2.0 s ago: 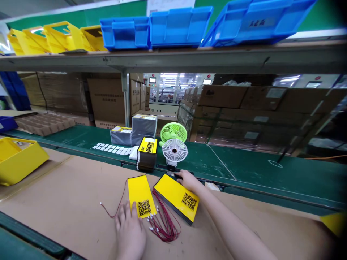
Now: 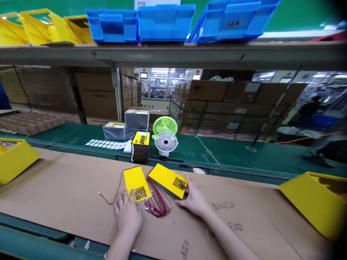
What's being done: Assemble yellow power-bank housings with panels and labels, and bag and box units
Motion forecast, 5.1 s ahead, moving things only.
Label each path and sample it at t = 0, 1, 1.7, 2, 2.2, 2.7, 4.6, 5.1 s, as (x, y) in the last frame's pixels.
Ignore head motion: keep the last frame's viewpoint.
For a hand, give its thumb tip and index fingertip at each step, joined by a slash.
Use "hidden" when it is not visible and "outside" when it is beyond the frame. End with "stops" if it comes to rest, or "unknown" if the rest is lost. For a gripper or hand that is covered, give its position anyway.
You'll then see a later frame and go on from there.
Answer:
stack of yellow panels with red wires: (168, 180) (173, 172) stops
single yellow panel with wire: (137, 183) (137, 183) (138, 184) (141, 184) (141, 184) (133, 176) (139, 171) (139, 171)
black-handled knife: (187, 189) (179, 192) (185, 202) (187, 205) (190, 203) (190, 201) (186, 201) (190, 202)
left hand: (134, 202)/(132, 190) (134, 202)/(132, 190) (138, 202)/(136, 194) (144, 202)/(144, 192) (146, 203)/(147, 191) (143, 188)/(141, 180) unknown
right hand: (177, 199)/(187, 172) (171, 195)/(168, 188) (175, 197)/(172, 193) (178, 199)/(176, 196) (181, 197)/(179, 194) stops

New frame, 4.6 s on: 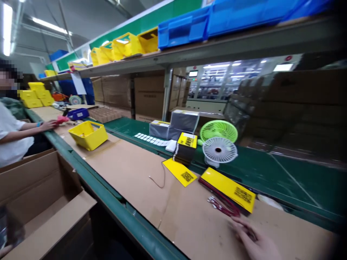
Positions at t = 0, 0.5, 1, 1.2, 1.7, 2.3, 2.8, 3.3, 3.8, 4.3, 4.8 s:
black-handled knife: (248, 232) (254, 235) (258, 237) (257, 234) (265, 237) (281, 248) (259, 247) (259, 249) (256, 249) (259, 254) (255, 242)
anti-static bag of yellow panels: hidden hidden (164, 193) (213, 210) (222, 217) (217, 218) (217, 217) (214, 218) (212, 217) (214, 224) (214, 223)
right hand: (234, 224)/(232, 221) (238, 223)/(234, 219) (245, 228)/(240, 219) (249, 230)/(247, 221) (256, 225)/(247, 216) (274, 245)/(260, 235) (253, 244)/(251, 244) (251, 244)/(252, 251) (246, 244)/(244, 244) (251, 250)/(248, 249) (243, 237)/(238, 236)

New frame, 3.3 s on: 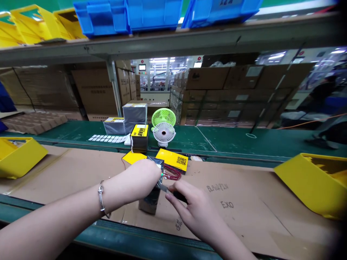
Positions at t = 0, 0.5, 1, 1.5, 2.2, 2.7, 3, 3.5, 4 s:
black-handled knife: (175, 194) (173, 195) (172, 198) (169, 191) (175, 192) (183, 191) (181, 191) (177, 186) (188, 183)
anti-static bag of yellow panels: (151, 188) (150, 187) (150, 192) (150, 192) (150, 193) (152, 194) stops
left hand: (154, 179)/(157, 181) (152, 177)/(148, 179) (152, 182)/(150, 185) (152, 184)/(149, 185) (149, 183)/(150, 187) (156, 186)/(161, 179) (157, 179)/(158, 182) (156, 178)/(160, 183) (150, 164)/(149, 168)
right hand: (170, 193)/(172, 197) (167, 195)/(167, 195) (167, 198)/(167, 198) (162, 192)/(160, 193) (165, 195)/(166, 194) (175, 192)/(176, 191) (173, 193)/(174, 192) (170, 189)/(170, 187) (175, 182)/(176, 184)

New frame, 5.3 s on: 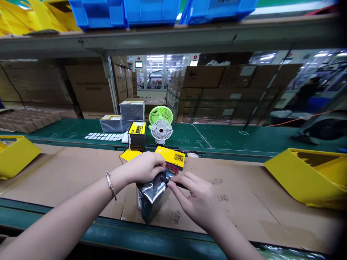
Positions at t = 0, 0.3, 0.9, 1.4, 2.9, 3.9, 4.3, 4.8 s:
black-handled knife: (179, 185) (178, 181) (180, 172) (181, 177) (173, 168) (182, 169) (184, 174) (184, 201)
anti-static bag of yellow panels: (152, 193) (153, 192) (154, 193) (156, 185) (157, 180) (157, 183) stops
left hand: (165, 168)/(165, 173) (166, 161)/(167, 166) (164, 162)/(168, 161) (169, 194)/(166, 178) (164, 183)/(169, 187) (172, 218)/(178, 227) (165, 207)/(168, 206) (163, 215)/(161, 215)
right hand: (173, 184)/(171, 184) (173, 181)/(171, 180) (172, 175)/(178, 183) (178, 178)/(180, 182) (174, 170)/(172, 176) (176, 170)/(175, 177) (177, 174)/(172, 178) (182, 201)/(177, 202)

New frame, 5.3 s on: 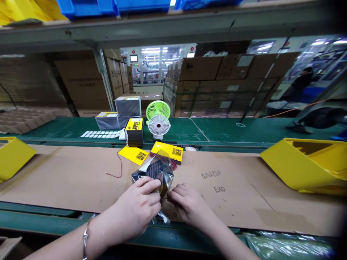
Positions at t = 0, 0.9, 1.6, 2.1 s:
black-handled knife: (187, 197) (197, 198) (197, 198) hidden
anti-static bag of yellow panels: (154, 182) (152, 185) (152, 196) (146, 192)
left hand: (155, 211)/(157, 210) (153, 212)/(136, 174) (141, 201)/(145, 192) (127, 195)/(135, 193)
right hand: (176, 198)/(169, 200) (164, 194)/(165, 175) (177, 181)/(168, 189) (196, 175)/(187, 170)

